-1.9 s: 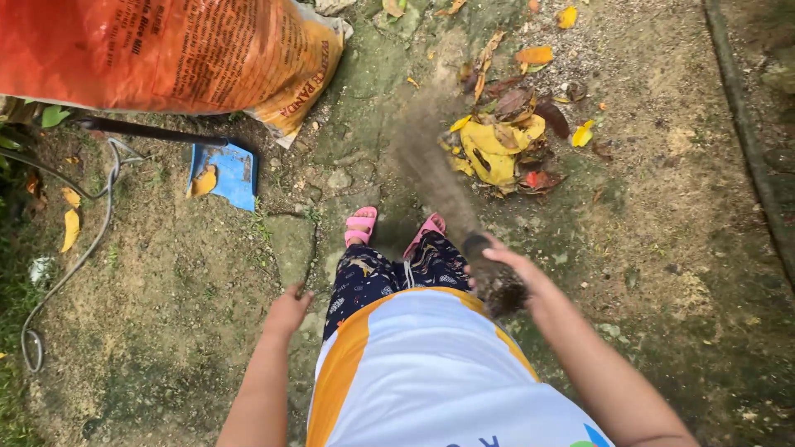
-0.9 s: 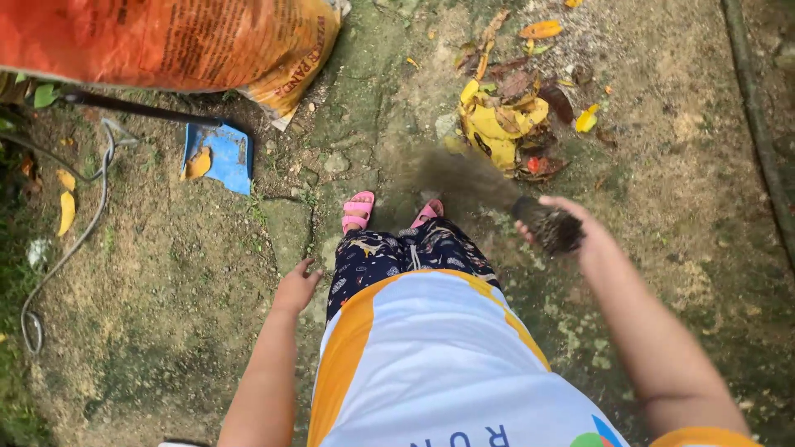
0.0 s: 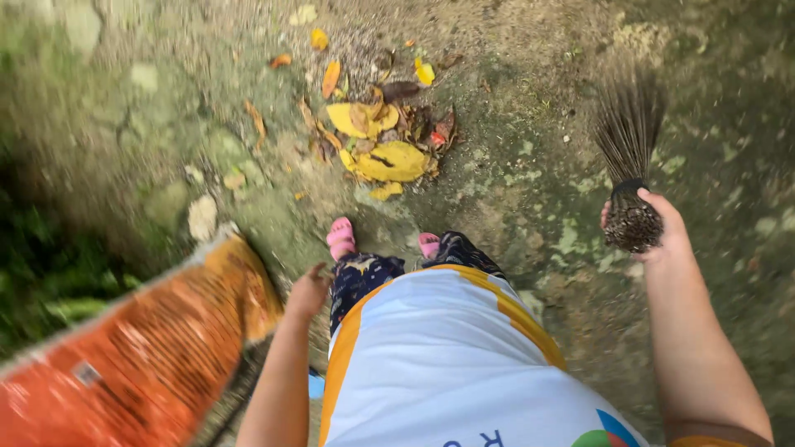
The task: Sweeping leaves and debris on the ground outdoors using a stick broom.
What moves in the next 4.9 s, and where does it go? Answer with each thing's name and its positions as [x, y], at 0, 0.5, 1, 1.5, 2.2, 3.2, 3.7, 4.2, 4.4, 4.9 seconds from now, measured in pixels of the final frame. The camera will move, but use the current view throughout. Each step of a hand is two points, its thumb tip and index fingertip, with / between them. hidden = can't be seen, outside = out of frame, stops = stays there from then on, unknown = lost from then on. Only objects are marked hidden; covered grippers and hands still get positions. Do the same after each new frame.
stick broom: [630, 159] [366, 202] [428, 220] [356, 204] [375, 261] [343, 261] [424, 164] [544, 70] [577, 78] [583, 40]
pile of yellow and brown leaves: [383, 139] [348, 128] [302, 96] [308, 126] [319, 118] stops
left hand: [332, 276]/[323, 263] [220, 265]/[216, 250] [261, 220]/[263, 207] [311, 267]/[317, 268] [340, 271]/[350, 281] [328, 268]/[344, 279] [415, 169]/[439, 174] [538, 94]/[551, 111] [559, 101]/[568, 122] [602, 63]/[613, 77]
right hand: [644, 191]/[617, 193] [347, 240]/[363, 232] [424, 274]/[441, 257] [347, 264]/[367, 237] [474, 364]/[467, 343] [464, 360]/[457, 341] [404, 235]/[370, 241] [545, 170]/[534, 153] [580, 155]/[563, 144] [616, 101]/[597, 102]

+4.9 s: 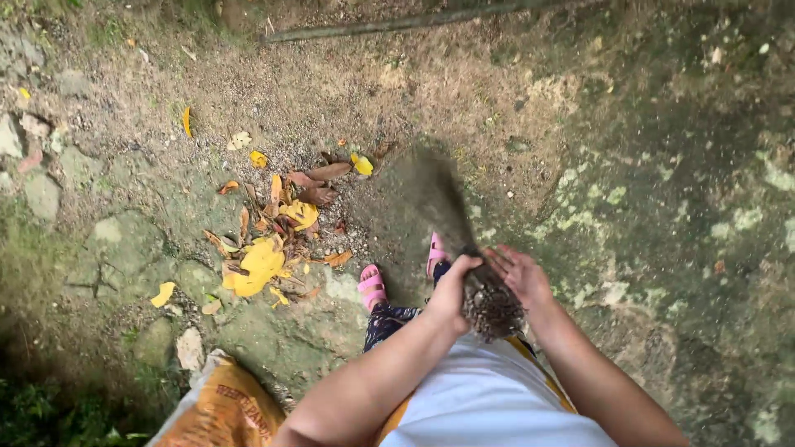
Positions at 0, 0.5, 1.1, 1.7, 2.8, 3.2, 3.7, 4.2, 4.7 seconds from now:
stick broom: [457, 238] [350, 213] [431, 139] [447, 27] [451, 32] [469, 4] outside outside [445, 18]
pile of yellow and brown leaves: [273, 236] [294, 219] [271, 237] stops
left hand: [478, 259]/[491, 270] [338, 232]/[353, 227] [415, 155]/[446, 161] [445, 63]/[452, 72] [452, 69]/[460, 82] [504, 18]/[501, 35] outside outside [500, 19]/[492, 29]
right hand: [513, 250]/[500, 245] [552, 191]/[534, 192] [432, 118]/[417, 142] [445, 13]/[438, 35] [448, 29]/[435, 55] [462, 7]/[461, 27] outside outside [434, 28]/[434, 51]

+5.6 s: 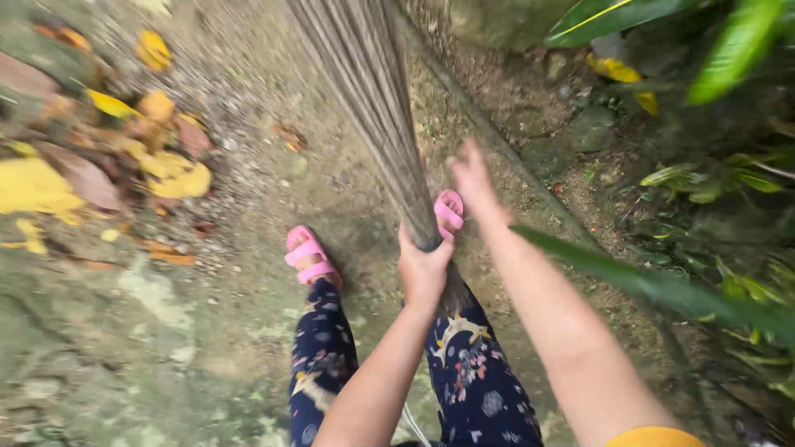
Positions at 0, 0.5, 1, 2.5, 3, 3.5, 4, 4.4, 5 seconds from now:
stick broom: [388, 143] [435, 127] [412, 138] [317, 171] [353, 198] [277, 384] outside outside outside
pile of yellow and brown leaves: [93, 155] [93, 155] [93, 155] [93, 155] [93, 155] [93, 155] outside [60, 155] [60, 155]
long yellow-green leaf: [612, 68] [612, 68] [570, 77] [209, 17] [207, 25] outside [136, 98] stops
left hand: [450, 236]/[411, 217] [473, 167]/[435, 161] [461, 192]/[425, 183] [318, 408]/[310, 370] outside outside outside outside [47, 305]/[24, 267]
right hand: [449, 160]/[469, 136] [558, 106]/[590, 82] [534, 113]/[565, 80] [371, 285]/[381, 197] [331, 348]/[367, 287] outside/[374, 422] outside outside outside

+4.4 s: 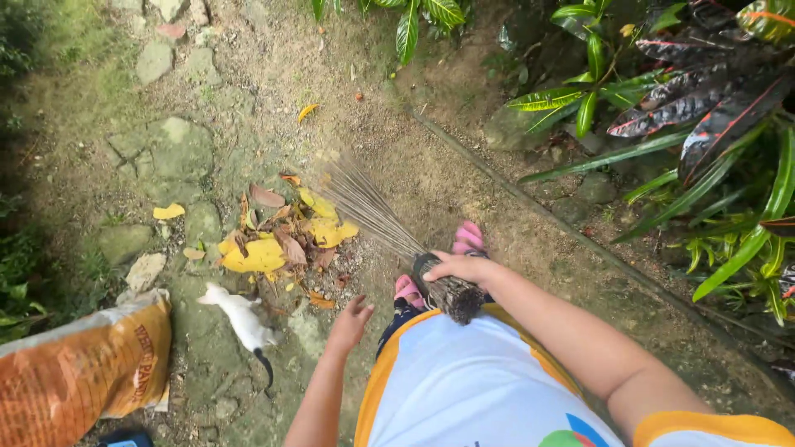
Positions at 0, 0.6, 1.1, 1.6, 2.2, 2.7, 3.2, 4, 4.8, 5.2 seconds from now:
stick broom: [400, 242] [378, 104] [357, 68] [375, 63] [359, 134] [342, 106] [347, 82] outside outside outside
pile of yellow and brown leaves: [283, 233] [283, 233] [283, 233] [283, 233] [229, 160] [281, 234] stops
left hand: [373, 306]/[363, 294] [353, 218]/[339, 215] [354, 234]/[344, 240] [332, 216]/[322, 219] [335, 231]/[324, 236] [352, 237]/[340, 242] [338, 178]/[326, 181] [193, 62]/[184, 70] [191, 73]/[190, 91] outside/[186, 1]
right hand: [428, 273]/[417, 265] [407, 121]/[399, 123] [372, 94]/[378, 84] [419, 80]/[412, 66] [428, 123]/[411, 124] [362, 132]/[365, 122] [397, 85]/[389, 82] outside outside outside

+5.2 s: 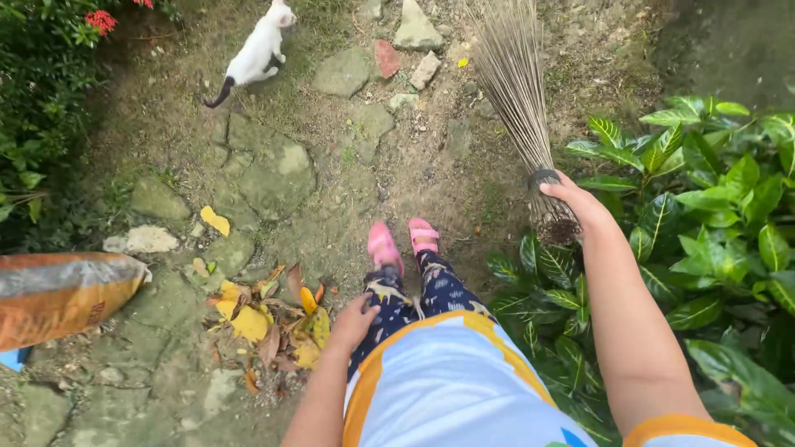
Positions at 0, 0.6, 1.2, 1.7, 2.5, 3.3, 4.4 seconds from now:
stick broom: [528, 130] [518, 107] [556, 13] [546, 98] [421, 114] [352, 158] [212, 265]
left hand: [378, 309]/[369, 294] [316, 236]/[303, 228] [437, 232]/[423, 229] [460, 227]/[444, 226] [448, 279]/[435, 280] [416, 303]/[406, 302] [401, 351]/[395, 352]
right hand: [542, 188]/[540, 171] [532, 151]/[532, 144] [599, 52]/[596, 32] [622, 108]/[600, 99] [431, 139]/[436, 150] [381, 164]/[400, 164] [234, 286]/[249, 276]

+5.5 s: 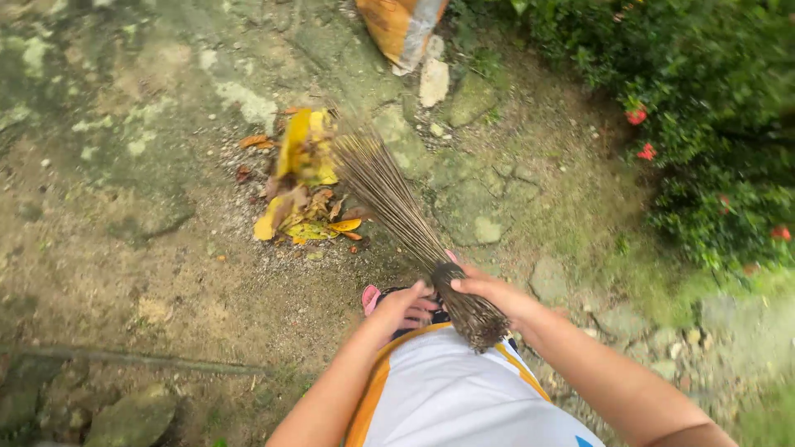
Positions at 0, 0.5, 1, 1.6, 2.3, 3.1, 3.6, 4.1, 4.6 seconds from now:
stick broom: [410, 230] [393, 272] [314, 305] [251, 326] [409, 262] [364, 177] [309, 105] [240, 62] outside
pile of yellow and brown leaves: [304, 180] [284, 193] [262, 208] [241, 220] [290, 175] stops
left hand: [418, 285]/[432, 294] [379, 294]/[393, 306] [294, 364]/[311, 374] [236, 391]/[255, 390] [390, 277]/[402, 289] [357, 191]/[374, 194] [303, 123]/[328, 128] [226, 84]/[256, 88] [269, 19]/[289, 25]
right hand: [455, 283]/[446, 262] [445, 317]/[430, 305] [429, 320]/[416, 309] [419, 318]/[406, 310] [453, 301]/[438, 293] [553, 167]/[528, 168] [499, 128]/[480, 135] outside/[380, 1] outside/[275, 21]

